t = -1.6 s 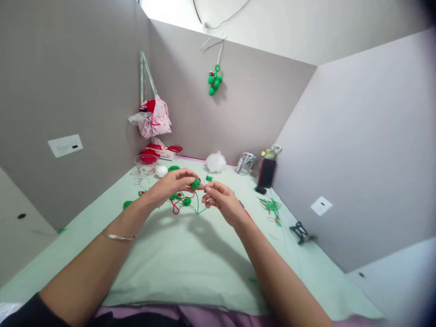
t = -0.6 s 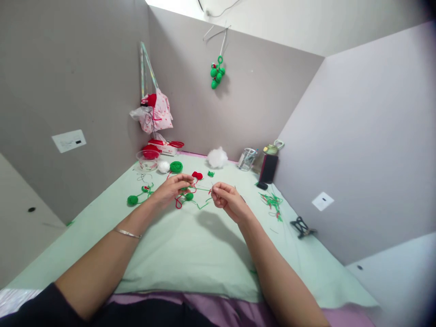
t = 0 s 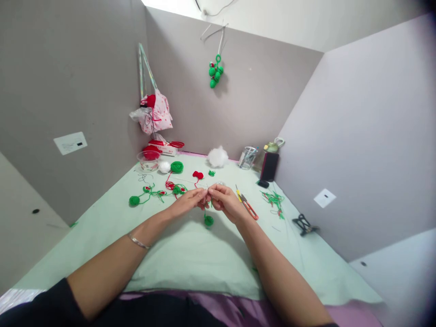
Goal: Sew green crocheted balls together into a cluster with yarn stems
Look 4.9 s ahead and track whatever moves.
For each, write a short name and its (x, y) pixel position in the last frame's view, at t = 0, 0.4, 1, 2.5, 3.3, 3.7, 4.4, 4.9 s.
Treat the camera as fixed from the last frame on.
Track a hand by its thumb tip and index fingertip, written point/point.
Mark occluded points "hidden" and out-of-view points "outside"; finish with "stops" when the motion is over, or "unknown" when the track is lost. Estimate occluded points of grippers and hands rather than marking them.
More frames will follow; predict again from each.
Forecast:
green crocheted ball with yarn tail: (208, 221) (197, 213) (201, 202) (198, 207) stops
left hand: (210, 189)/(207, 204) (206, 186)/(208, 198) (206, 192)/(213, 186) (202, 193)/(211, 189) (202, 195)/(210, 189) (202, 196)/(208, 189) (203, 195)/(207, 198) (200, 196)/(204, 202)

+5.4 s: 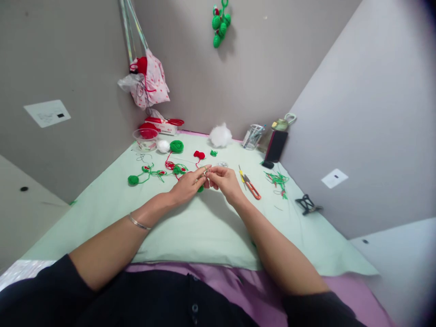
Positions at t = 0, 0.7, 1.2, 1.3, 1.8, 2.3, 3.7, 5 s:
left hand: (207, 176)/(213, 176) (208, 170)/(206, 185) (203, 166)/(208, 168) (204, 169)/(209, 171) (204, 171)/(213, 168) (203, 173)/(213, 169) (204, 176)/(211, 171) (204, 177)/(211, 173)

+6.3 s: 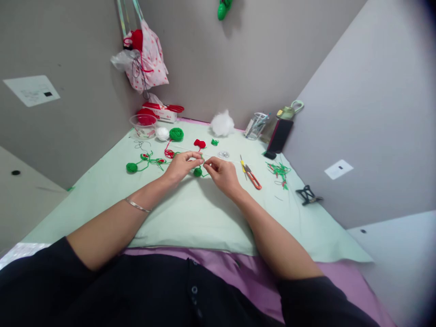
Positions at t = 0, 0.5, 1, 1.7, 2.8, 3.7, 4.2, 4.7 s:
green crocheted ball with yarn tail: (198, 172) (197, 172) (198, 171) (204, 167) (202, 185) (236, 166) (244, 170) (241, 175)
thin sewing needle: hidden hidden hidden (192, 148) (222, 151) (250, 137) (244, 138) hidden
left hand: (207, 160)/(203, 162) (204, 161)/(201, 164) (204, 158)/(202, 161) (196, 145)/(191, 156) (214, 180)/(214, 177) (201, 147)/(202, 154) (215, 130)/(217, 130) (219, 145)/(217, 141)
right hand: (205, 166)/(205, 168) (206, 165)/(204, 167) (208, 163)/(206, 166) (210, 161)/(209, 163) (229, 145)/(230, 148) (250, 138)/(249, 139) (250, 136)/(247, 135) (244, 137)/(240, 138)

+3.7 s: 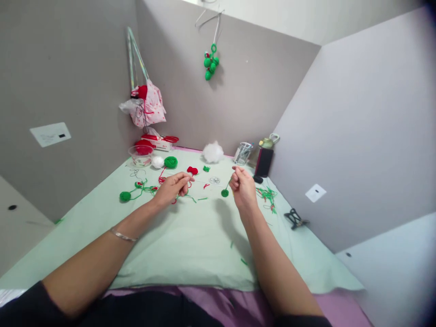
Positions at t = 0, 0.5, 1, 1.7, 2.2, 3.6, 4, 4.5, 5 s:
green crocheted ball with yarn tail: (225, 193) (232, 197) (229, 202) (210, 202) (202, 210) (203, 212) (209, 208) (209, 208) (205, 209)
small green crocheted leaf: (206, 169) (206, 169) (206, 168) (196, 186) (196, 194) (192, 195) stops
thin sewing needle: (235, 167) (230, 168) hidden hidden (200, 177) hidden hidden hidden hidden
left hand: (193, 177)/(194, 182) (205, 161)/(207, 160) (210, 172)/(208, 168) (198, 182)/(194, 183) (202, 186)/(202, 188) (201, 186)/(198, 190) (201, 187)/(198, 186) (201, 189)/(197, 186) (200, 186)/(197, 189)
right hand: (235, 168)/(235, 168) (234, 167)/(232, 166) (229, 168)/(226, 168) (207, 180)/(207, 177) (202, 184)/(203, 185) (203, 184)/(206, 184) (203, 183)/(206, 183) (203, 183)/(206, 183) (201, 186)/(203, 187)

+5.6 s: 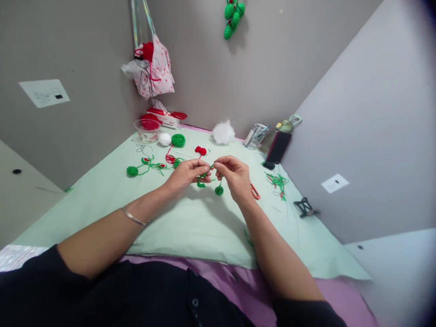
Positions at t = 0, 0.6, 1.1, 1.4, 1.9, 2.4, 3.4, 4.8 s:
green crocheted ball with yarn tail: (219, 191) (218, 191) (217, 191) (211, 187) (193, 186) (205, 193) (202, 190) (205, 170)
small green crocheted leaf: (202, 179) (201, 179) (201, 181) (198, 177) (195, 179) (196, 186) (209, 179) (198, 175)
left hand: (213, 167)/(209, 170) (213, 166)/(209, 170) (211, 167)/(207, 171) (211, 163)/(205, 168) (212, 165)/(209, 167) (217, 181)/(211, 184) (216, 182)/(216, 181) (208, 159)/(211, 167)
right hand: (214, 163)/(217, 165) (213, 164)/(216, 166) (210, 167)/(211, 167) (213, 163)/(215, 165) (218, 160)/(211, 162) (221, 162)/(222, 162) (236, 152)/(237, 156) (220, 159)/(222, 162)

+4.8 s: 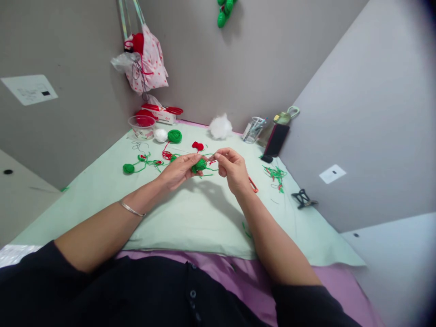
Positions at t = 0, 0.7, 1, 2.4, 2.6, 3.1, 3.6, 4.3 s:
green crocheted ball with yarn tail: (201, 164) (203, 163) (203, 164) (196, 168) (198, 169) (201, 170) (201, 170) (203, 184)
small green crocheted leaf: (194, 170) (196, 170) (196, 170) (192, 179) (192, 181) (197, 180) (195, 177) (198, 189)
left hand: (204, 154)/(207, 161) (205, 156)/(205, 162) (206, 156)/(207, 164) (203, 153)/(203, 167) (204, 152)/(204, 165) (207, 157)/(207, 168) (208, 159)/(207, 167) (215, 174)/(211, 178)
right hand: (215, 153)/(218, 156) (216, 156)/(217, 158) (214, 158)/(216, 162) (200, 168)/(199, 169) (202, 166)/(202, 167) (208, 161)/(208, 163) (209, 158)/(211, 160) (219, 152)/(222, 156)

